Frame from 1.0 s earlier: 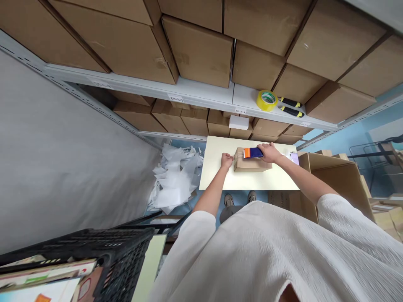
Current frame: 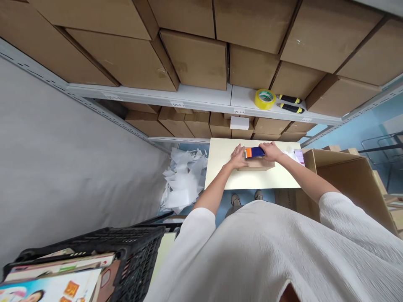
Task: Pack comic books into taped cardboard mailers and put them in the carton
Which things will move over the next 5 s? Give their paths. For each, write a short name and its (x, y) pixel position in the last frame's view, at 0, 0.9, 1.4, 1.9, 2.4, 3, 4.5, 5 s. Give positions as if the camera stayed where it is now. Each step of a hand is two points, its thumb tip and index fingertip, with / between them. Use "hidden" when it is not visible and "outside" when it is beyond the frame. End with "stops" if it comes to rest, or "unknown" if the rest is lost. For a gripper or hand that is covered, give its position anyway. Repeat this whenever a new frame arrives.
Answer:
orange and blue tape dispenser: (256, 152) (274, 159) (280, 167) (280, 171) (284, 171) (278, 174) (268, 170) (268, 169)
small brown cardboard mailer: (256, 161) (260, 163) (263, 167) (258, 171) (256, 172) (254, 175) (245, 172) (245, 171)
left hand: (174, 164)/(171, 145) (171, 165)/(168, 146) (171, 165)/(167, 146) (188, 172)/(190, 149) (186, 170)/(191, 150) (194, 172)/(196, 150) (187, 171)/(192, 151) (188, 170)/(191, 149)
right hand: (186, 154)/(186, 148) (204, 158)/(202, 148) (212, 159)/(209, 151) (210, 160)/(207, 152) (213, 161)/(211, 153) (210, 162)/(208, 154) (201, 161)/(199, 155) (201, 160)/(200, 156)

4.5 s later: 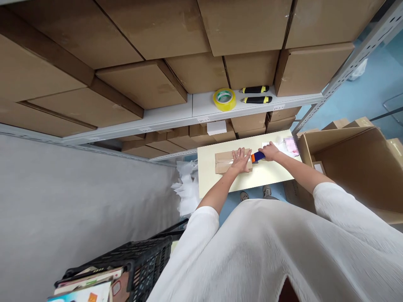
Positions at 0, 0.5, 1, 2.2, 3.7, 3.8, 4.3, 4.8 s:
orange and blue tape dispenser: (258, 156) (258, 156) (269, 140) (188, 91) (192, 98) stops
small brown cardboard mailer: (233, 162) (233, 162) (237, 161) (223, 149) (228, 160) stops
white shipping label: hidden hidden (284, 154) (284, 154) (284, 154) (284, 154) (273, 137) (279, 136)
left hand: (176, 170)/(177, 148) (177, 170)/(175, 147) (164, 164)/(159, 152) (155, 170)/(155, 158) (187, 159)/(189, 151) (191, 158)/(193, 151) (197, 158)/(196, 152) (195, 154)/(194, 146)
right hand: (189, 157)/(187, 151) (188, 156)/(188, 152) (193, 135)/(190, 136) (138, 122)/(131, 108) (205, 156)/(205, 151) (209, 155)/(208, 150) (208, 151)/(206, 145) (207, 147)/(203, 148)

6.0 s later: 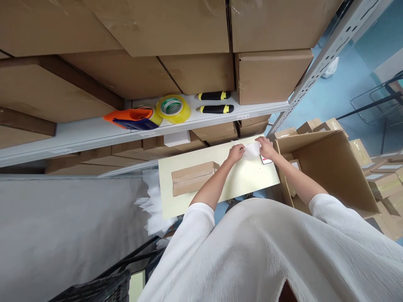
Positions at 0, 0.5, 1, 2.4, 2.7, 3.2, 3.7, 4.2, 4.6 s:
white shipping label: (252, 150) (247, 155) (245, 154) (243, 158) (243, 157) (240, 156) (237, 150) (232, 147) (228, 149)
left hand: (170, 149)/(172, 149) (170, 148)/(171, 145) (170, 153)/(169, 151) (166, 153)/(165, 149) (163, 153)/(163, 149) (162, 153)/(162, 148) (158, 153)/(158, 148) (155, 153)/(158, 148) (152, 153)/(157, 150)
right hand: (187, 147)/(181, 140) (176, 153)/(175, 147) (170, 151)/(174, 151) unknown

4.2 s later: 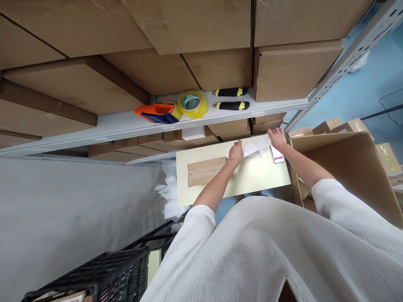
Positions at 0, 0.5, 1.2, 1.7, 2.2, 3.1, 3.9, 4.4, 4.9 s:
white shipping label: (249, 148) (245, 150) (246, 153) (238, 149) (237, 150) (241, 153) (246, 151) (249, 144) (237, 164)
translucent label backing strip: (263, 141) (262, 140) (271, 145) stops
small white paper slip: hidden (254, 152) (254, 152) (247, 148) (260, 159) stops
left hand: (167, 149)/(170, 145) (164, 149)/(169, 147) (165, 148)/(170, 147) (161, 147)/(167, 145) (160, 147)/(165, 146) (164, 146)/(169, 145) (164, 146)/(167, 144) (159, 146)/(163, 146) (143, 157)/(145, 159)
right hand: (197, 137)/(194, 131) (195, 140)/(195, 135) (185, 157)/(182, 155) (175, 161)/(176, 151) (185, 153)/(185, 145) (197, 143)/(197, 142) (175, 155)/(178, 151) (176, 147)/(176, 147) (159, 156)/(160, 152)

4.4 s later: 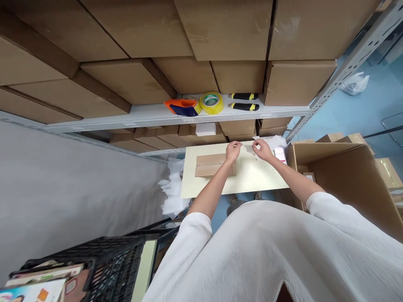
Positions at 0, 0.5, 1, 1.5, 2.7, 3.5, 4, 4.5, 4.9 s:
small brown cardboard mailer: (215, 165) (215, 165) (215, 165) (215, 165) (215, 165) (214, 173) (214, 176) (216, 176) (216, 178)
white shipping label: (247, 145) (236, 160) (221, 172) (216, 170) (216, 169) (214, 170) (214, 173) (217, 174) (217, 176)
left hand: (165, 143)/(169, 143) (151, 150)/(152, 152) (134, 159)/(134, 160) (132, 163)/(131, 165) (132, 166)/(134, 166) (131, 167)/(135, 163) (134, 169)/(140, 161) (133, 170)/(133, 160) (130, 170)/(130, 160)
right hand: (181, 145)/(180, 145) (165, 151)/(166, 148) (155, 163)/(156, 157) (152, 161)/(155, 155) (155, 162)/(155, 159) (153, 162)/(152, 161) (141, 174)/(144, 161) (152, 168)/(157, 157) (157, 166)/(161, 157)

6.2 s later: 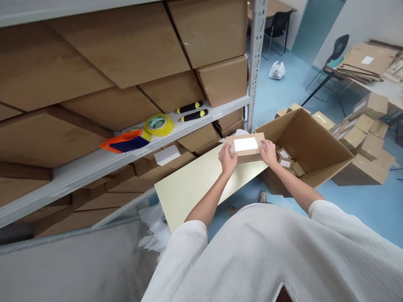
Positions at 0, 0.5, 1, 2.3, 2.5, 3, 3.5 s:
small brown cardboard mailer: (246, 147) (289, 149) (292, 151) hidden hidden hidden hidden
white shipping label: (246, 144) (292, 145) (295, 147) hidden hidden hidden hidden
left hand: (160, 152)/(157, 142) (201, 139)/(200, 131) (212, 132)/(213, 123) (154, 160)/(156, 151) (137, 168)/(137, 159) (119, 193)/(113, 185) (99, 260)/(87, 256)
right hand: (188, 145)/(186, 140) (228, 139)/(226, 134) (230, 142)/(230, 138) (168, 156)/(164, 154) (152, 161)/(148, 160) (131, 175)/(126, 177) (105, 227)/(99, 231)

